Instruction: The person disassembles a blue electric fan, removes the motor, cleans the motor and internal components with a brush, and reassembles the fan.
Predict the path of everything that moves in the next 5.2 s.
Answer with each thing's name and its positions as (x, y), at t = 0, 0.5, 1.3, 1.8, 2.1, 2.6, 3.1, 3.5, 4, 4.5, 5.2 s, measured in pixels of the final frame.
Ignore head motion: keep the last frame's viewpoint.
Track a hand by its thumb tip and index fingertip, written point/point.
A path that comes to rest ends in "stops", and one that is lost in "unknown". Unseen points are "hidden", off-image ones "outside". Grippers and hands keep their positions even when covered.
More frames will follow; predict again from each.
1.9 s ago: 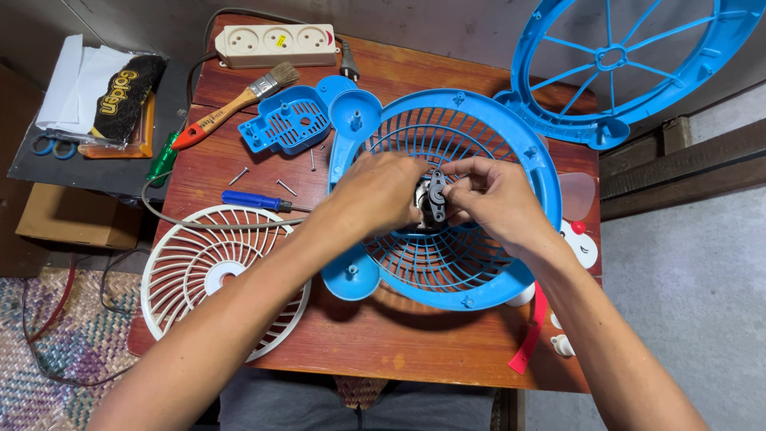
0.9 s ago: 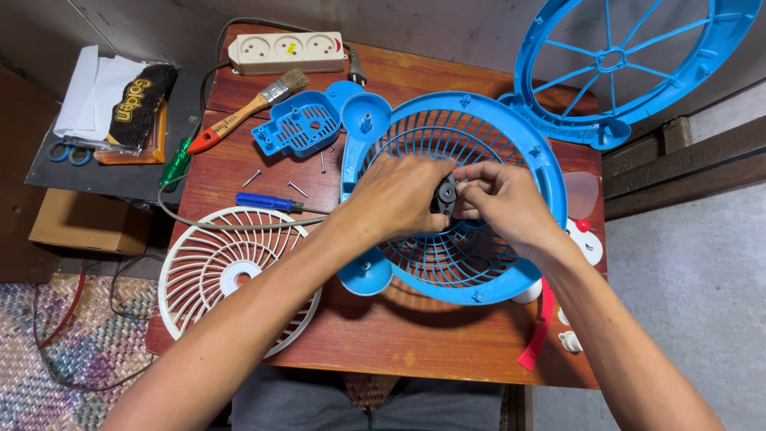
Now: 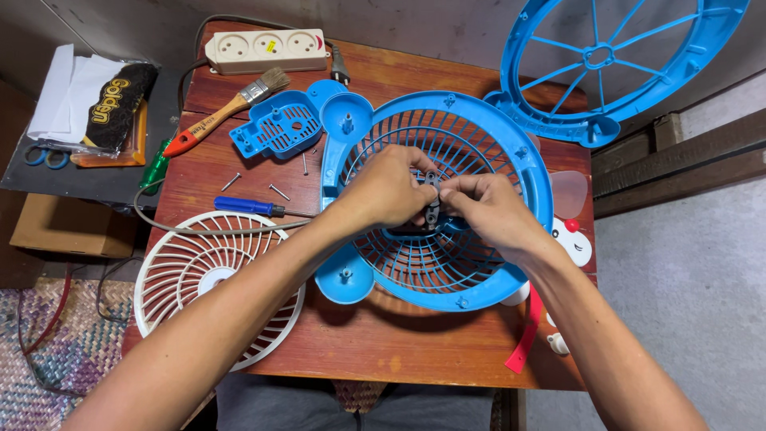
left hand: (433, 192)/(429, 173) (431, 213)/(430, 156) (430, 236)/(423, 188) (428, 238)/(424, 189) (420, 241)/(419, 181) (404, 234)/(390, 203) (402, 224)/(394, 199) (430, 179)/(412, 180) (432, 181)/(414, 178) (395, 223)/(389, 196) (392, 197)/(386, 201)
right hand: (444, 195)/(435, 196) (459, 201)/(456, 176) (445, 227)/(441, 187) (444, 226)/(439, 188) (440, 225)/(438, 182) (425, 234)/(422, 180) (437, 235)/(420, 173) (432, 239)/(428, 174) (433, 240)/(435, 184) (424, 239)/(428, 171) (422, 233)/(415, 179)

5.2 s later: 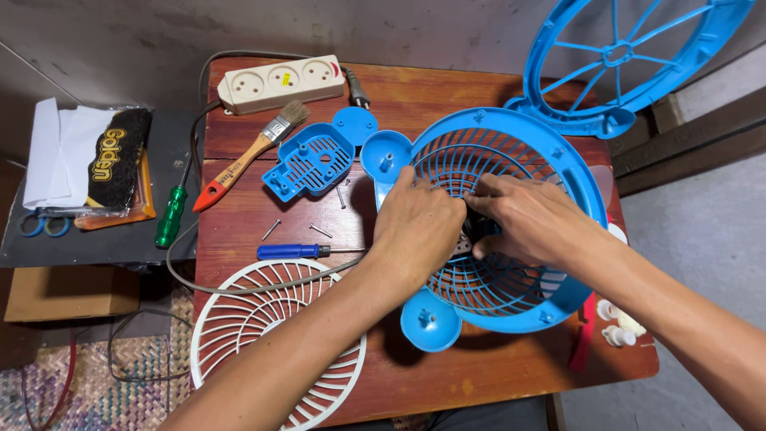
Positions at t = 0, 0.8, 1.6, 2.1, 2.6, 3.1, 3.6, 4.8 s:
long silver screw: (272, 229) hidden (280, 221) (395, 241) (511, 246) (492, 208) (473, 207) (468, 211)
left hand: (444, 224)/(437, 228) (266, 219)/(262, 212) (270, 232)/(265, 223) (384, 250)/(386, 237) (504, 252)/(515, 242) (450, 251)/(437, 237) (438, 232)/(435, 239) (443, 229)/(438, 238)
right hand: (481, 257)/(464, 202) (376, 245)/(363, 215) (319, 251)/(301, 229) (402, 252)/(403, 237) (524, 258)/(528, 240) (503, 215)/(494, 198) (484, 208)/(477, 193) (476, 206)/(476, 197)

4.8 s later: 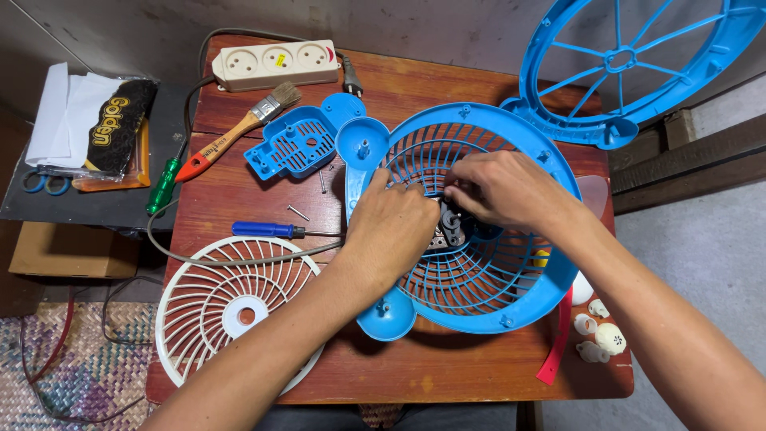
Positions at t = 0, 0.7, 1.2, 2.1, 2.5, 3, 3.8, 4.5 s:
blue-handled screwdriver: (285, 231) (277, 226) (271, 222) (456, 144) (463, 149) (462, 182) hidden hidden
left hand: (416, 216)/(412, 225) (288, 226)/(280, 209) (262, 232)/(256, 215) (475, 150)/(469, 100) (479, 157)/(482, 102) (484, 154)/(456, 131) (482, 174)/(475, 158) (513, 175)/(504, 163)
right hand: (452, 195)/(454, 186) (354, 213)/(357, 201) (339, 221)/(333, 211) (458, 250)/(458, 192) (457, 250)/(459, 192) (454, 255)/(455, 195) (453, 255)/(454, 199) (455, 257)/(454, 193)

